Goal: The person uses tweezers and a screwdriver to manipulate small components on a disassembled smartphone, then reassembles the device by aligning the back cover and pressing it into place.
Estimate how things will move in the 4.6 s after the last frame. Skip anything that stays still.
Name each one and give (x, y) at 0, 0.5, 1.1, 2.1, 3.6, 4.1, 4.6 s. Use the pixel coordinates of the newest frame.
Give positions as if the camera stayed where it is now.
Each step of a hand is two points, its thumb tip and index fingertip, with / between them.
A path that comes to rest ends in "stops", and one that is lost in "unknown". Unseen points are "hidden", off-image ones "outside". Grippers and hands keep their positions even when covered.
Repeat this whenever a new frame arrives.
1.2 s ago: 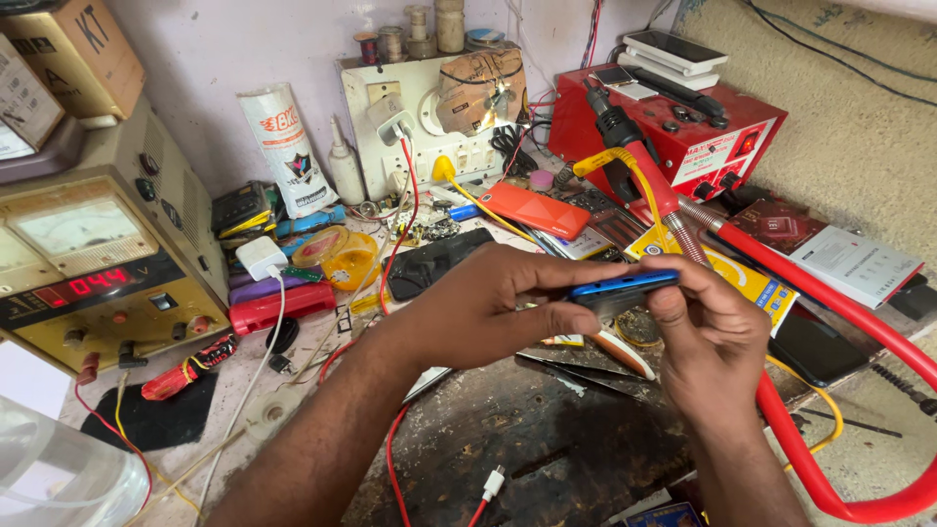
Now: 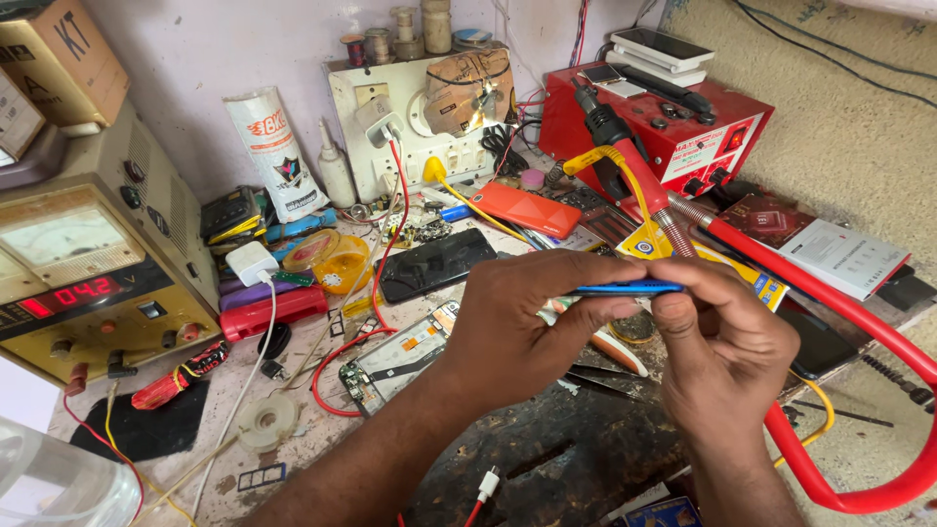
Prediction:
blue smartphone: (627, 290) (584, 278) (586, 288) (606, 288) (667, 316) (617, 318) (637, 313)
left hand: (627, 308)/(636, 269) (576, 282)/(589, 245) (578, 324)/(585, 264) (593, 336)/(586, 229) (669, 334)/(662, 311) (623, 362)/(611, 315) (620, 388)/(656, 262)
right hand: (660, 292)/(662, 271) (626, 294)/(643, 257) (618, 311)/(632, 278) (646, 301)/(662, 277) (696, 314)/(674, 313) (690, 285)/(666, 276) (712, 273)/(685, 244)

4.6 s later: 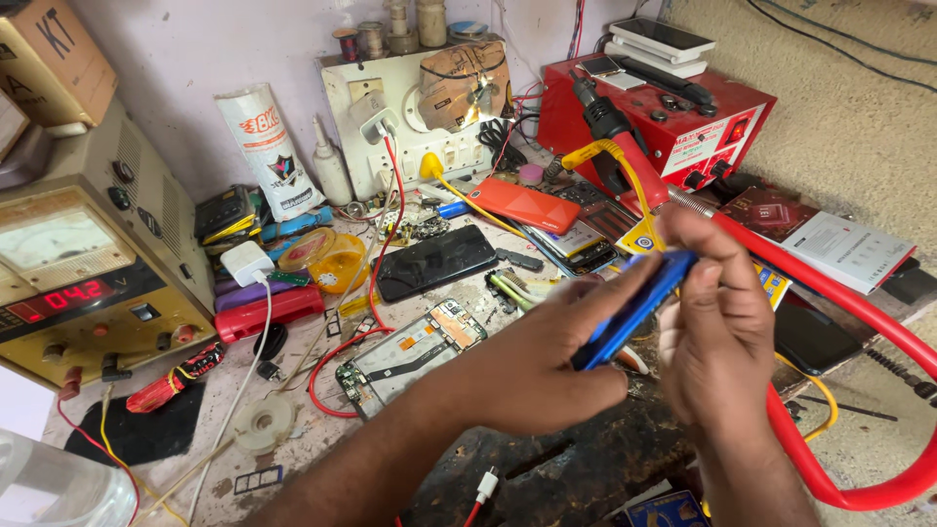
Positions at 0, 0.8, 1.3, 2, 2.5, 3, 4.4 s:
blue smartphone: (634, 309) (585, 285) (620, 292) (625, 299) (588, 294) (579, 302) (538, 382)
left hand: (617, 386)/(653, 257) (584, 286)/(581, 263) (617, 308)/(617, 275) (614, 289)/(617, 268) (618, 280)/(567, 204) (571, 338)/(596, 313) (535, 382)/(530, 373)
right hand: (710, 268)/(682, 238) (596, 294)/(604, 263) (629, 301)/(651, 278) (613, 307)/(637, 272) (587, 307)/(581, 278) (618, 279)/(584, 263) (568, 374)/(550, 363)

